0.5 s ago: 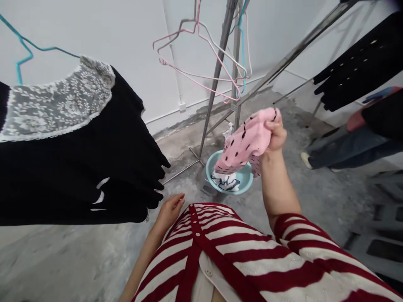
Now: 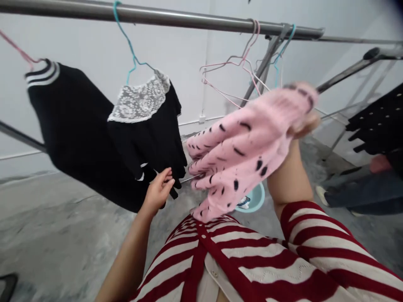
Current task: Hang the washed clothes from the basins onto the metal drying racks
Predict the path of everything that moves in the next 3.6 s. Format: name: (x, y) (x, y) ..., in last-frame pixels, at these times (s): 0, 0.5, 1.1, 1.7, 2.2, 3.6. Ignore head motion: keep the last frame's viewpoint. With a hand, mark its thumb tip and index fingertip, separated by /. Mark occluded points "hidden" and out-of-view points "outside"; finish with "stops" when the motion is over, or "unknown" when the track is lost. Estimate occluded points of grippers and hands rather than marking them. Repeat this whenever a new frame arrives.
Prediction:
pink garment with black spots: (242, 155) (190, 186) (204, 171) (208, 172) (207, 188) hidden
pink wire hanger: (236, 81) (236, 81) (236, 81) (236, 81) (236, 81) (237, 154)
left hand: (173, 180)/(170, 169) (187, 178)/(190, 164) (190, 163)/(190, 155) (175, 157)/(178, 154) (184, 182)/(185, 183) unknown
right hand: (281, 128)/(260, 126) (209, 149)/(199, 152) (241, 149)/(240, 148) (230, 157)/(226, 157) (230, 165)/(228, 163) (250, 170)/(246, 164)

